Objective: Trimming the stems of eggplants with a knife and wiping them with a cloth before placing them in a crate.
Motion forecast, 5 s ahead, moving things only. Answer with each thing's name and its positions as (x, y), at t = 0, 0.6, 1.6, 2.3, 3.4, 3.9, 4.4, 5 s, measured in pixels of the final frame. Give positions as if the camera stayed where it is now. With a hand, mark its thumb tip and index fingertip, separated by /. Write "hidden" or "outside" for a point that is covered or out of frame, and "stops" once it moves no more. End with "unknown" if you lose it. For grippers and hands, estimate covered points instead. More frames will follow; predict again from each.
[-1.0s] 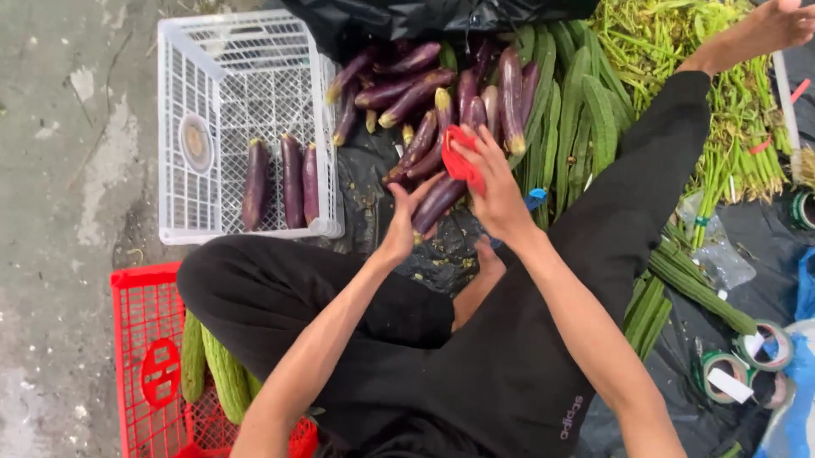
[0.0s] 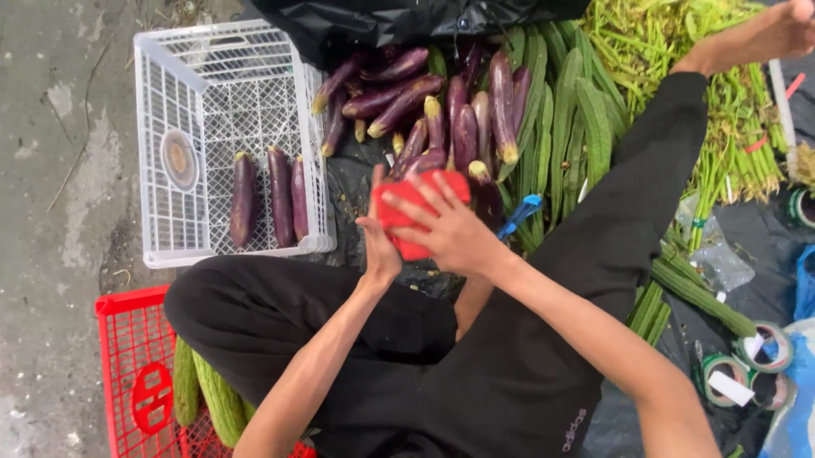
red cloth: (418, 214) (421, 176) (467, 220) (430, 211) (418, 222) (451, 201) (405, 240) (405, 240)
straight purple eggplant: hidden (404, 210) (435, 229) (387, 184) (409, 198) (405, 218) (313, 159) (280, 187)
left hand: (351, 220)/(380, 167) (389, 207)/(400, 177) (435, 240)/(431, 184) (367, 185)/(353, 171) (398, 196)/(409, 202) (371, 187)/(422, 202) (303, 127)/(287, 110) (286, 180)/(255, 169)
right hand: (423, 227)/(392, 217) (416, 203)/(419, 176) (442, 203)/(455, 216) (401, 215)/(413, 194) (393, 205)/(413, 148) (429, 179)/(426, 153) (363, 246)/(343, 223) (308, 252)/(300, 241)

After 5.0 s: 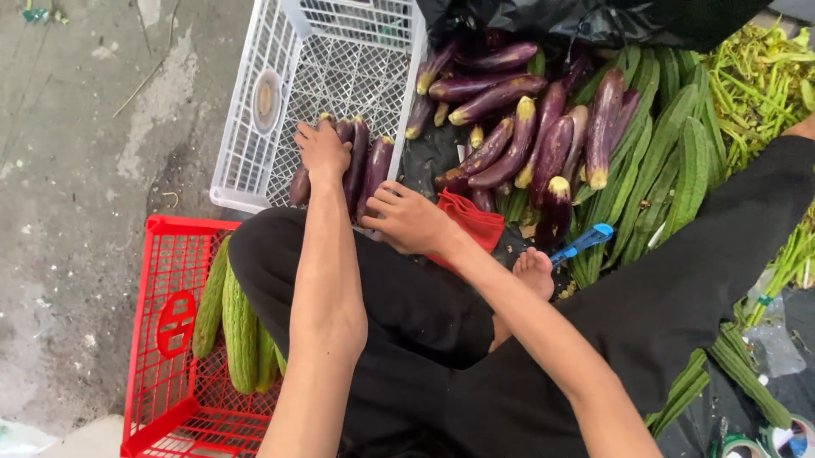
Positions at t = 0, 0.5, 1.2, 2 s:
straight purple eggplant: (341, 150) (350, 155) (372, 167) (372, 167)
curved purple eggplant: (514, 149) (514, 149) (522, 156) (498, 213)
left hand: (349, 144)/(320, 125) (347, 129)/(323, 107) (515, 186)/(507, 169) (546, 205)/(526, 183)
right hand: (370, 231)/(366, 218) (442, 238)/(426, 209) (567, 204)/(558, 195) (501, 247)/(524, 241)

